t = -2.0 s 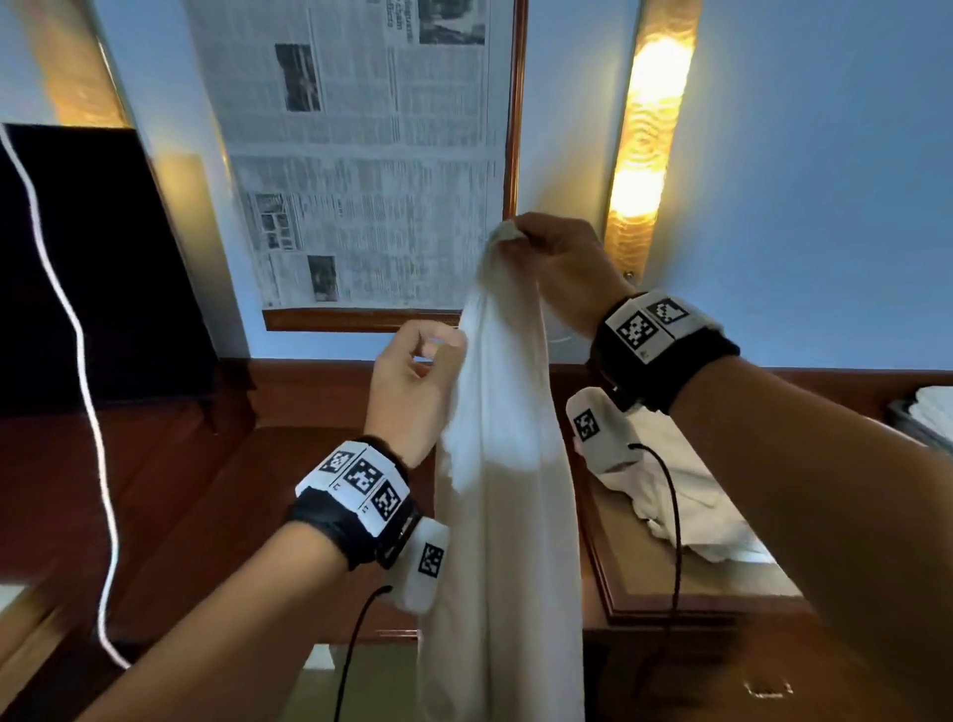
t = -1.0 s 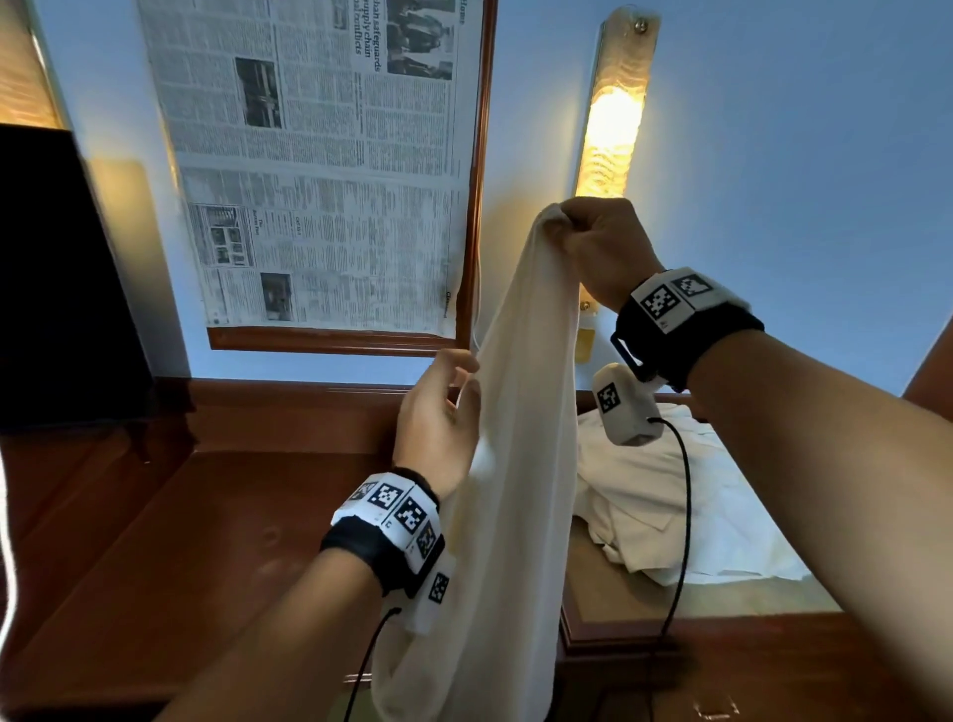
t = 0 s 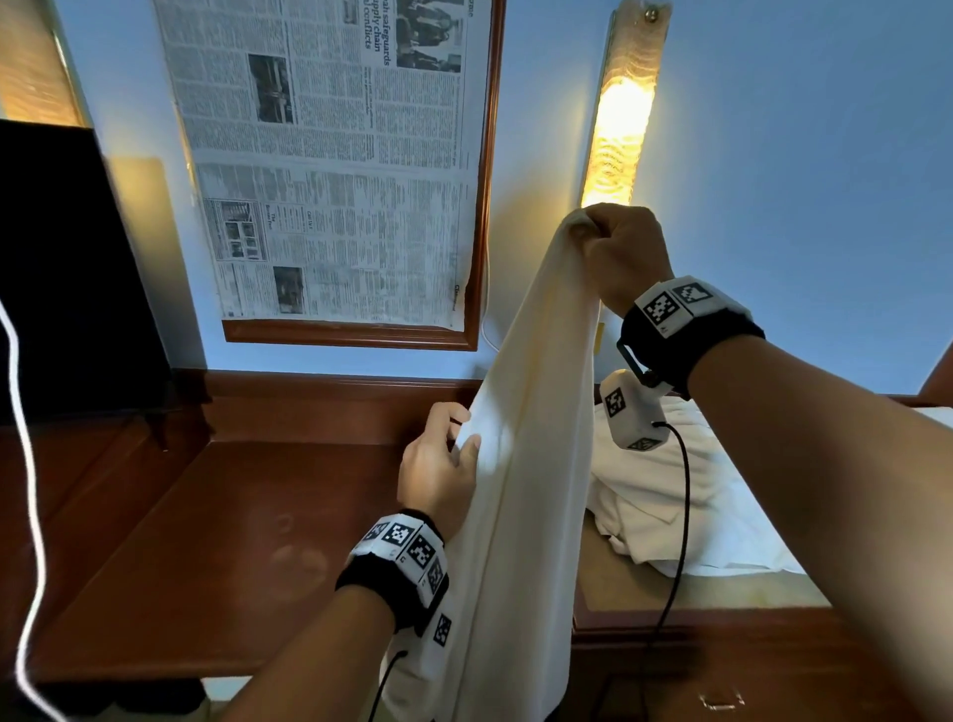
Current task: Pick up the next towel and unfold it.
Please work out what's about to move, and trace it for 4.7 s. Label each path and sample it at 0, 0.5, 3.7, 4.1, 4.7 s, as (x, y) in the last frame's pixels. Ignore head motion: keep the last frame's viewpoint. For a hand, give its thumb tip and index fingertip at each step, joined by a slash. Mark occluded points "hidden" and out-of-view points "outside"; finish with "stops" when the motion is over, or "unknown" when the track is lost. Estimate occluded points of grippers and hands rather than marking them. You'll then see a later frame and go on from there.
white hotel towel with gold lettering: (518, 499) (509, 561) (369, 522) (378, 540) (371, 531)
left hand: (471, 438)/(471, 424) (469, 384)/(475, 399) unknown
right hand: (586, 229)/(569, 246) (527, 345)/(515, 340) (529, 418)/(524, 406) (465, 507)/(479, 497) (454, 527)/(474, 508)

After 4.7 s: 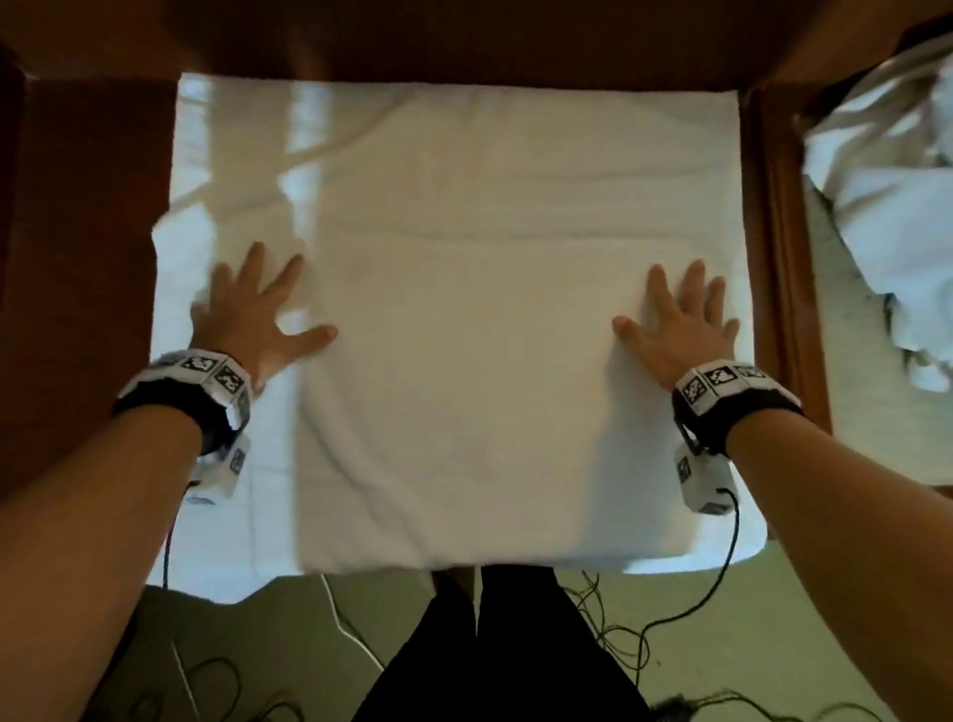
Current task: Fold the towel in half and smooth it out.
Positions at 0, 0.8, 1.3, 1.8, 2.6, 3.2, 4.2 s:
white hotel towel with gold lettering: (459, 327) (458, 331) (450, 305) (444, 315) (444, 341) (437, 338) (440, 356)
left hand: (336, 332)/(299, 258) (370, 420)/(331, 348) (375, 399)/(334, 324) (376, 474)/(345, 404) (382, 499)/(355, 435) (351, 509)/(316, 446) (356, 503)/(310, 438)
right hand: (617, 322)/(652, 273) (620, 419)/(646, 359) (622, 388)/(647, 332) (709, 425)/(721, 401) (671, 478)/(670, 475) (673, 480)/(692, 462) (676, 537)/(708, 475)

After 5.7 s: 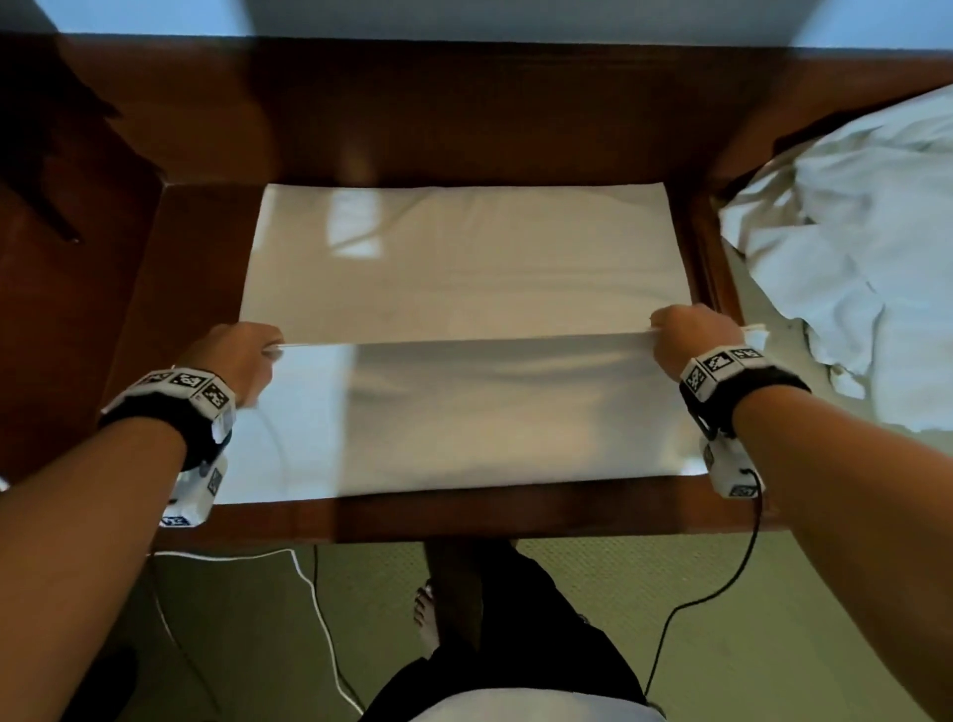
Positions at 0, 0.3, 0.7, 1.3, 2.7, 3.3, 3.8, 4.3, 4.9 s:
white hotel towel with gold lettering: (465, 345) (468, 322) (465, 314) (464, 365) (470, 368) (471, 379) (469, 379) (467, 371) (459, 411)
left hand: (255, 357)/(259, 368) (277, 321)/(283, 329) (275, 299)/(286, 303) (359, 462)/(337, 412) (347, 435)/(325, 388) (377, 263)/(365, 246) (357, 244)/(353, 232) (312, 267)/(322, 255) (342, 480)/(361, 440)
right hand: (677, 336)/(659, 342) (647, 306)/(637, 313) (647, 298)/(642, 296) (591, 448)/(610, 404) (530, 450)/(535, 396) (600, 270)/(594, 254) (609, 243)/(610, 232) (641, 254)/(654, 260) (665, 494)/(650, 448)

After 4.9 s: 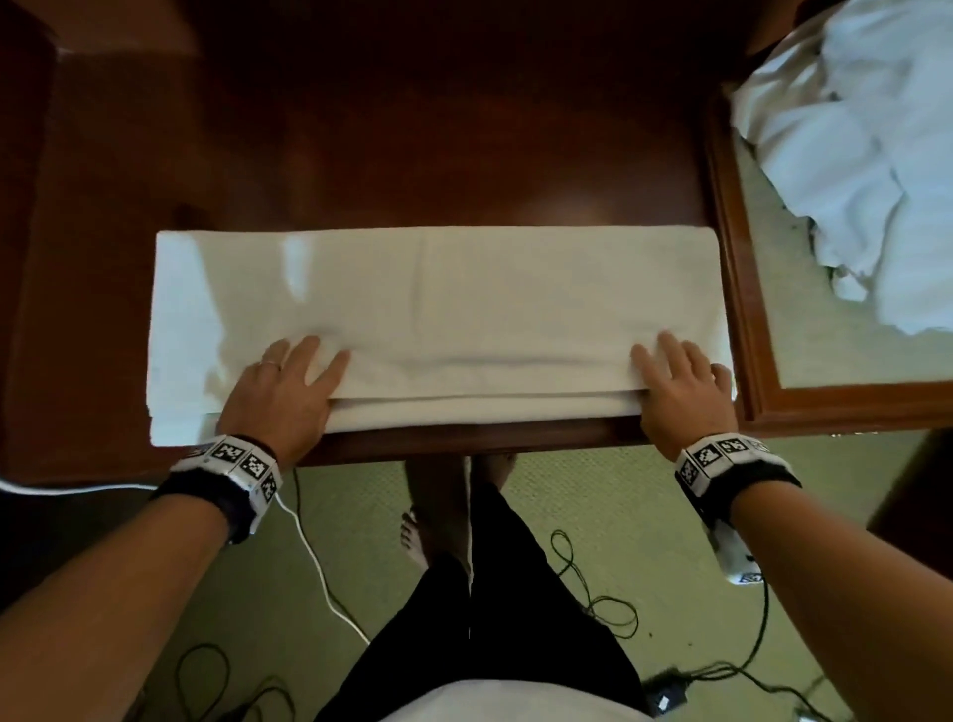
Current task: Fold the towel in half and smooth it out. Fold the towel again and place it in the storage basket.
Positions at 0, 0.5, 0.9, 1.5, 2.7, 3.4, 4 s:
white hotel towel with gold lettering: (439, 327) (441, 312) (450, 308) (458, 316) (397, 315) (537, 204) (492, 272)
left hand: (313, 402)/(331, 358) (337, 402)/(346, 353) (289, 406)/(301, 347) (358, 361)/(341, 310) (383, 341)/(344, 288) (393, 369)/(378, 335) (333, 349)/(333, 305)
right hand: (659, 406)/(645, 360) (680, 394)/(649, 339) (603, 389)/(577, 348) (489, 367)/(483, 323) (672, 319)/(687, 294) outside (455, 368)/(445, 339)

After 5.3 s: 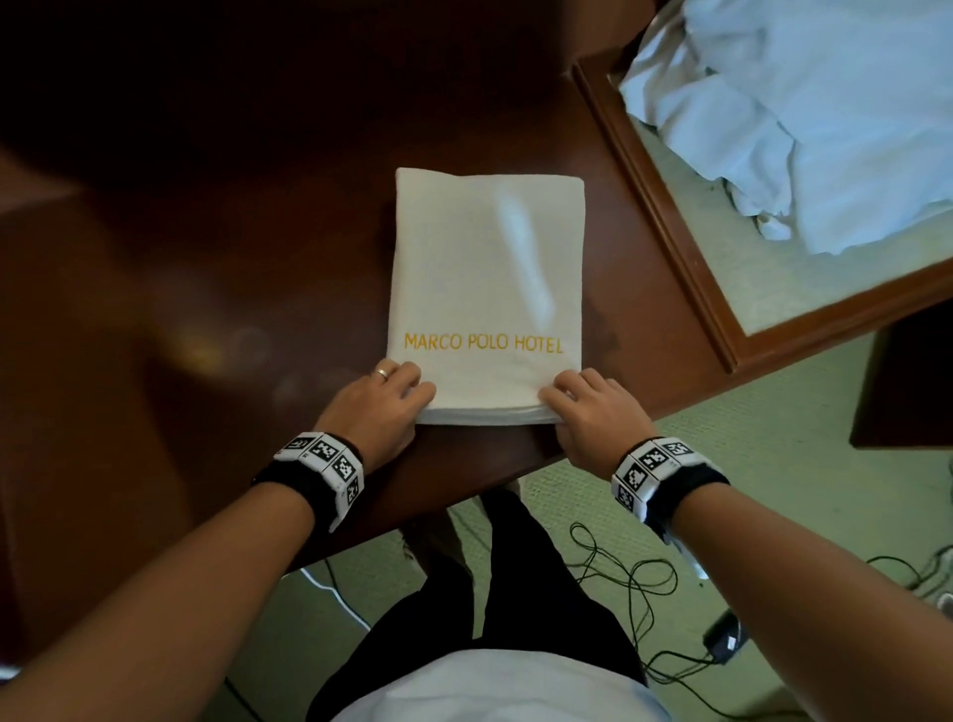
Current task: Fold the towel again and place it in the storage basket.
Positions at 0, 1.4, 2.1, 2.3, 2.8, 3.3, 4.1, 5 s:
white hotel towel with gold lettering: (487, 295) (492, 291) (499, 341) (548, 342) outside outside outside outside
left hand: (396, 425)/(412, 404) (448, 274)/(422, 223) (476, 369)/(425, 369) (509, 350)/(462, 331) outside/(891, 163) outside outside outside
right hand: (567, 430)/(556, 406) (535, 274)/(545, 232) (540, 374)/(562, 372) (590, 351)/(617, 349) outside outside outside outside

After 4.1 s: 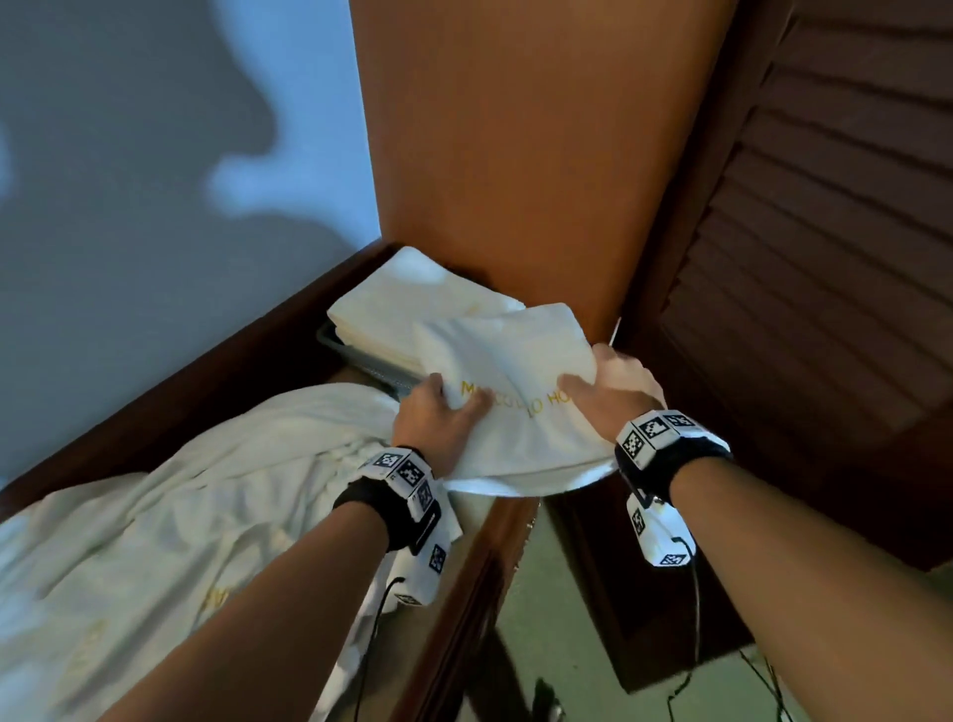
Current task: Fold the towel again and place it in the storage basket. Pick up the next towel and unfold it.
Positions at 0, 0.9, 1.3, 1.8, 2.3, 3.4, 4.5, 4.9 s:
white hotel towel with gold lettering: (514, 396) (444, 259) (448, 256) (450, 245) (445, 255) (205, 479) stops
left hand: (493, 386)/(469, 398) (453, 326)/(430, 339) (448, 328)/(414, 349) (408, 305)/(372, 280) (398, 318)/(370, 294) (176, 630)/(152, 613) unknown
right hand: (563, 377)/(590, 373) (468, 290)/(470, 287) (484, 292)/(484, 285) (460, 313)/(453, 295) (457, 337)/(450, 311) (259, 554)/(252, 530) unknown

